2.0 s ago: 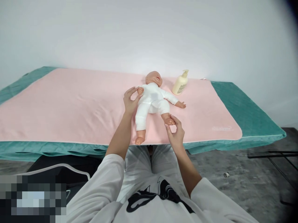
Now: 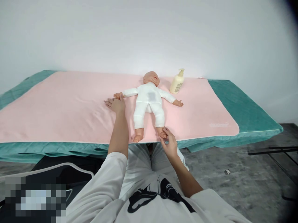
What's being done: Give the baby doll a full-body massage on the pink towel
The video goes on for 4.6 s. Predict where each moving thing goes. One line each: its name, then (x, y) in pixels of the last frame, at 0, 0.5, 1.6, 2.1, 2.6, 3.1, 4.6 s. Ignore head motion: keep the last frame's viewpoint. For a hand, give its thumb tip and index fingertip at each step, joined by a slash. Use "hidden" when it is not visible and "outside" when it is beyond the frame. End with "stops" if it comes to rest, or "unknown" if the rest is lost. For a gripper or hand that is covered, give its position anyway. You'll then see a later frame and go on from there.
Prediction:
left hand: (121, 95)/(116, 97) (118, 91)/(118, 89) (143, 98)/(142, 91) (129, 91)/(124, 84) (118, 92)/(113, 90) (124, 95)/(116, 96) (139, 96)/(139, 90)
right hand: (161, 137)/(164, 129) (165, 135)/(168, 127) (162, 112)/(165, 105) (163, 117)/(168, 108) (162, 131)/(166, 122) (160, 137)/(162, 130) (161, 117)/(166, 110)

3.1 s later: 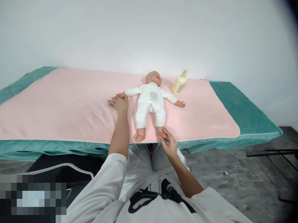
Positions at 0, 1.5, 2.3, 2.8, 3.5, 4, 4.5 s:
left hand: (126, 94)/(118, 95) (142, 95)/(142, 90) (143, 98)/(147, 95) (140, 95)/(139, 89) (117, 93)/(115, 91) unknown
right hand: (162, 137)/(164, 130) (164, 118)/(169, 110) (162, 118)/(166, 110) (164, 124)/(167, 117) (164, 138)/(166, 132) (162, 139)/(163, 134) (167, 138)/(168, 132)

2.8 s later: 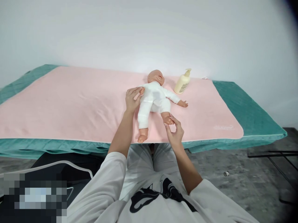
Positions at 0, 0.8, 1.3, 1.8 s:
left hand: (143, 94)/(142, 88) (119, 92)/(117, 90) unknown
right hand: (167, 124)/(170, 117) (167, 138)/(169, 132) (165, 139)/(166, 134) (170, 139)/(171, 132)

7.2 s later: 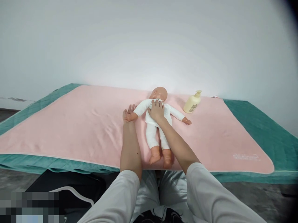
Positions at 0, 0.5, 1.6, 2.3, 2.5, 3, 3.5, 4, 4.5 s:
left hand: (128, 105)/(137, 105) (120, 113)/(126, 112) (159, 118)/(160, 121) (159, 118)/(160, 119) (159, 118)/(160, 119) (159, 118)/(160, 115) (159, 116)/(160, 115) (161, 110)/(162, 107) (161, 107)/(161, 109)
right hand: (149, 108)/(153, 100) (174, 122)/(171, 118) (169, 124)/(163, 122) (167, 121)/(163, 120) (167, 119)/(163, 120) (167, 117)/(162, 116) (168, 116)/(164, 116) (167, 110)/(163, 107) (166, 108)/(162, 108)

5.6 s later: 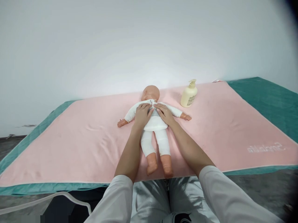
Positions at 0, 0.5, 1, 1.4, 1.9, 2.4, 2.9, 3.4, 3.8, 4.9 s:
left hand: (153, 109)/(153, 106) (154, 109)/(152, 105) (154, 109)/(152, 103) (153, 108)/(152, 103) (150, 119)/(153, 120) (154, 125)/(155, 127) (153, 125)/(155, 125) (153, 124)/(156, 124) (153, 125)/(155, 123) (152, 124)/(153, 118)
right hand: (157, 109)/(153, 106) (156, 107)/(152, 106) (156, 108)/(152, 103) (156, 108)/(152, 103) (163, 118)/(157, 116) (159, 125)/(156, 126) (160, 124)/(156, 123) (162, 120)/(157, 122) (162, 120)/(157, 121) (161, 119)/(156, 119)

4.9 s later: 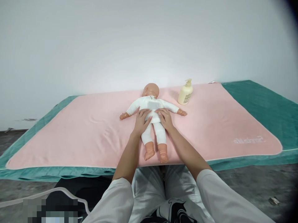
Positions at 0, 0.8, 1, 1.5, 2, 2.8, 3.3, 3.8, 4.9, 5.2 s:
left hand: (151, 117)/(152, 112) (153, 105)/(151, 112) (148, 103)/(150, 105) (151, 106)/(153, 106) (151, 102)/(152, 104) (150, 102)/(152, 103) (151, 104)/(151, 100) (148, 104)/(150, 101) (151, 118)/(153, 120) (150, 119)/(153, 118)
right hand: (159, 112)/(155, 113) (157, 106)/(155, 112) (158, 102)/(154, 105) (155, 103)/(152, 105) (156, 103)/(152, 103) (154, 104)/(152, 102) (154, 104)/(151, 101) (159, 105)/(155, 101) (160, 115)/(156, 120) (159, 117)/(155, 118)

